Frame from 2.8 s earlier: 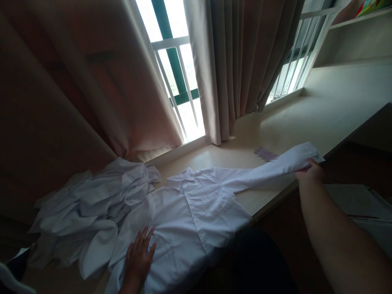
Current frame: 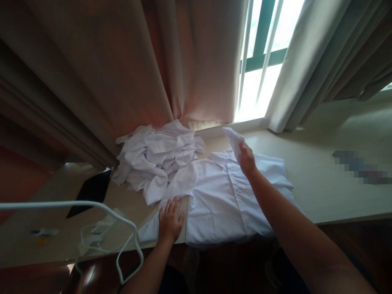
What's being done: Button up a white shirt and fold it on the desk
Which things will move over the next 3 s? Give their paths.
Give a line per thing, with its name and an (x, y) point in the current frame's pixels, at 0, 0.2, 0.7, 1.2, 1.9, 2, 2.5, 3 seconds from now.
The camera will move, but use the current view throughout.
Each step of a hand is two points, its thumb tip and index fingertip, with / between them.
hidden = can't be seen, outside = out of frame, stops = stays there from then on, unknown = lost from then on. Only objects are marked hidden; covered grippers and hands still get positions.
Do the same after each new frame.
right hand: (242, 143)/(236, 143) (221, 154)/(215, 154) (201, 178)/(197, 171) (201, 188)/(200, 174) (222, 187)/(225, 173) (234, 184)/(239, 170) (266, 189)/(274, 177) (266, 189)/(275, 177)

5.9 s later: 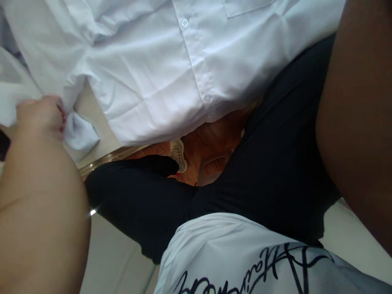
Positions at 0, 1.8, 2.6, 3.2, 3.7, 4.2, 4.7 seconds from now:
white button-up shirt: hidden hidden outside (161, 1) (166, 24) (166, 21) outside

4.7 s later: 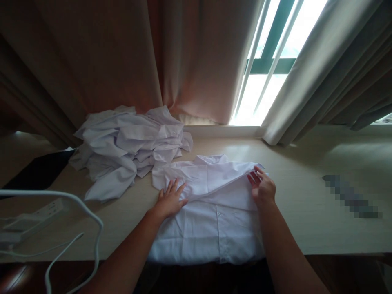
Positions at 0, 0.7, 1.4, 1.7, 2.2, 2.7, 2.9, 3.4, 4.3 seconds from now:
white button-up shirt: (214, 210) (218, 214) (217, 213) (216, 214) (215, 213) (214, 214) (216, 210) (217, 202) (216, 196)
left hand: (187, 200)/(186, 184) (175, 204)/(188, 187) (167, 206)/(179, 188) (173, 184)/(163, 181) (164, 189)/(162, 189) (185, 188)/(175, 174) (188, 181)/(178, 168) (193, 163)/(184, 152) (192, 158)/(184, 149)
right hand: (256, 173)/(256, 168) (283, 196)/(287, 195) (268, 194)/(267, 187) (265, 193)/(264, 186) (259, 195)/(262, 185) (242, 193)/(250, 181) (240, 187)/(249, 175) (238, 168)/(247, 159) unknown

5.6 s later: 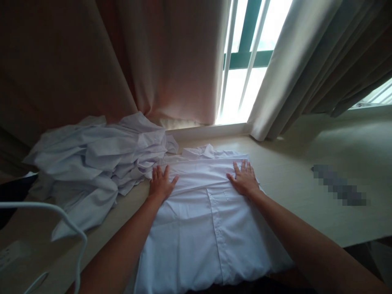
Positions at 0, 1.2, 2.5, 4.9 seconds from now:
white button-up shirt: (211, 216) (216, 216) (219, 226) (223, 270)
left hand: (178, 176)/(168, 165) (172, 208)/(166, 192) outside outside
right hand: (229, 174)/(236, 162) (231, 173)/(236, 161) (299, 283)/(294, 272) outside

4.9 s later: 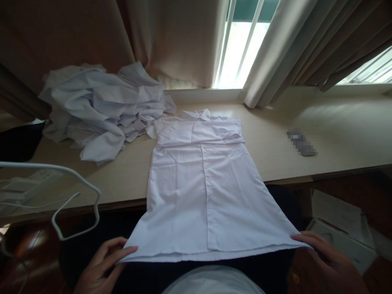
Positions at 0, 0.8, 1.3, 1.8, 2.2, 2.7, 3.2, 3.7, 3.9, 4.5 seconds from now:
white button-up shirt: (205, 184) (204, 163) (201, 129) (198, 135) (200, 137) (205, 163) stops
left hand: (126, 259)/(133, 248) (134, 180)/(135, 180) (154, 95)/(153, 101) (166, 104)/(162, 101) (181, 134)/(181, 127) (181, 169)/(180, 157) (195, 174)/(197, 161) (178, 174)/(176, 161) (178, 173)/(176, 160) (197, 148)/(197, 139)
right hand: (305, 250)/(294, 241) (302, 183)/(292, 178) (248, 85)/(248, 91) (227, 101)/(231, 100) (216, 133)/(218, 125) (227, 161)/(227, 149) (200, 181)/(198, 164) (236, 167)/(239, 154) (239, 166)/(245, 154) (202, 150)/(204, 139)

